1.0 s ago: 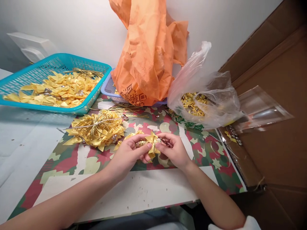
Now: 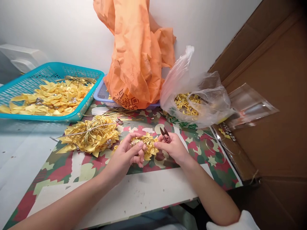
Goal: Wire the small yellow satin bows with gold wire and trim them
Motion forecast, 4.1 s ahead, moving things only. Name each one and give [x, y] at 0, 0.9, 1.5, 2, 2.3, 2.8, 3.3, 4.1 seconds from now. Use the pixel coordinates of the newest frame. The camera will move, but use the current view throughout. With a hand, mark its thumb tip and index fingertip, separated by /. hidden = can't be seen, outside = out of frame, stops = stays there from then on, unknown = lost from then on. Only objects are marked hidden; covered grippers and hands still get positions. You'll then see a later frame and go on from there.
pink thread snips: [166, 136] [198, 107] [208, 99] [212, 92] [211, 97] [174, 125] [167, 135] [155, 147]
small bunch of yellow satin bows with gold loops: [147, 146] [149, 152] [146, 151] [146, 150] [144, 147] [143, 147] [142, 145] [138, 147]
left hand: [148, 143]/[142, 138] [148, 150]/[146, 143] [148, 149]/[148, 143] [148, 148]/[148, 143] [146, 148]/[147, 139] [147, 146]/[149, 145] [146, 145]/[138, 145] [151, 155]/[149, 145]
right hand: [151, 145]/[159, 145] [192, 112]/[195, 112] [200, 104]/[206, 105] [204, 94]/[210, 97] [183, 102]/[199, 107] [151, 135]/[167, 137] [168, 140]/[165, 143] [152, 150]/[160, 151]

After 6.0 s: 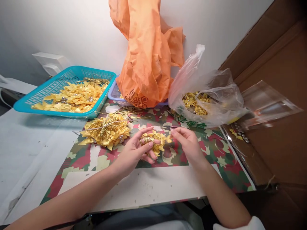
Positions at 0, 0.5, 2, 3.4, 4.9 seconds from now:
left hand: [157, 143]/[152, 128] [157, 143]/[151, 129] [155, 141]/[151, 129] [158, 152]/[149, 127] [156, 144]/[145, 125]
right hand: [171, 130]/[172, 137] [155, 147]/[156, 144] [153, 147]/[165, 146] [159, 142]/[168, 143] [159, 143]/[167, 143]

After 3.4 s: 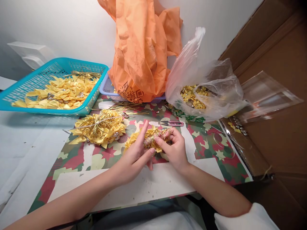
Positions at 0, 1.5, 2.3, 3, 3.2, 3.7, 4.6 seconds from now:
small bunch of yellow satin bows with gold loops: [152, 140] [152, 139] [150, 139] [151, 143] [148, 141] [145, 140] [151, 141]
left hand: [156, 149]/[145, 123] [153, 141]/[142, 121] [146, 144]/[140, 123] [150, 141]/[161, 127] [148, 145]/[146, 129] [140, 141]/[137, 130] [151, 139]/[146, 124]
right hand: [156, 138]/[166, 139] [157, 139]/[165, 139] [151, 143]/[159, 138] [156, 136]/[160, 134] [153, 141]/[158, 137] [148, 144]/[153, 139] [158, 137]/[160, 138]

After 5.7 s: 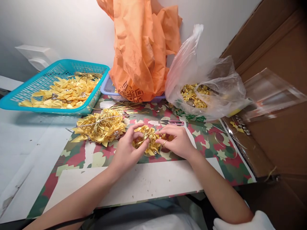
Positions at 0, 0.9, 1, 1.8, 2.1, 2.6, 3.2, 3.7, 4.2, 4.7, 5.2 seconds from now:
right hand: [155, 139]/[155, 137] [160, 137]/[157, 136] [158, 138]/[155, 136] [157, 139]/[156, 139] [157, 139]/[156, 141] [159, 140]/[157, 140] [159, 140]/[157, 139] [162, 139]/[158, 139] stops

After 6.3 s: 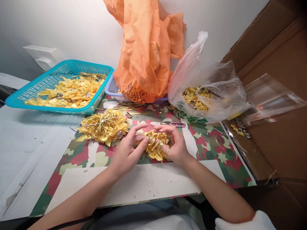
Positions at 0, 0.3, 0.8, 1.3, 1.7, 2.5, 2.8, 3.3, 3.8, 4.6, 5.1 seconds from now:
left hand: [149, 139]/[149, 126] [150, 139]/[150, 125] [150, 139]/[147, 126] [153, 143]/[148, 127] [152, 142]/[147, 126] [154, 144]/[147, 127] [154, 144]/[147, 127] [155, 144]/[148, 128] [153, 147]/[150, 129] [154, 147]/[152, 129] [159, 152]/[154, 128]
right hand: [160, 143]/[160, 133] [157, 149]/[156, 136] [160, 148]/[156, 137] [159, 148]/[156, 137] [160, 148]/[157, 137] [160, 146]/[157, 138] [159, 144]/[157, 140] stops

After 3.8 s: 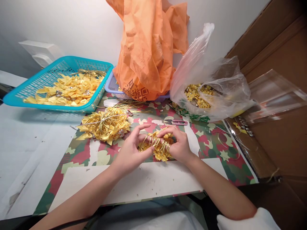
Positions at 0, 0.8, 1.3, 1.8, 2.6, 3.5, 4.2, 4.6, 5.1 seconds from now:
left hand: [155, 145]/[151, 127] [156, 146]/[154, 127] [161, 151]/[156, 126] [160, 144]/[155, 126] [152, 136]/[145, 122] [158, 143]/[155, 129] [166, 152]/[159, 134] [161, 148]/[157, 135] [157, 145]/[154, 134]
right hand: [161, 139]/[160, 138] [161, 139]/[160, 138] [161, 140]/[160, 138] [162, 141]/[160, 139] [163, 133]/[166, 134] [159, 139]/[166, 138] [161, 137]/[163, 140] stops

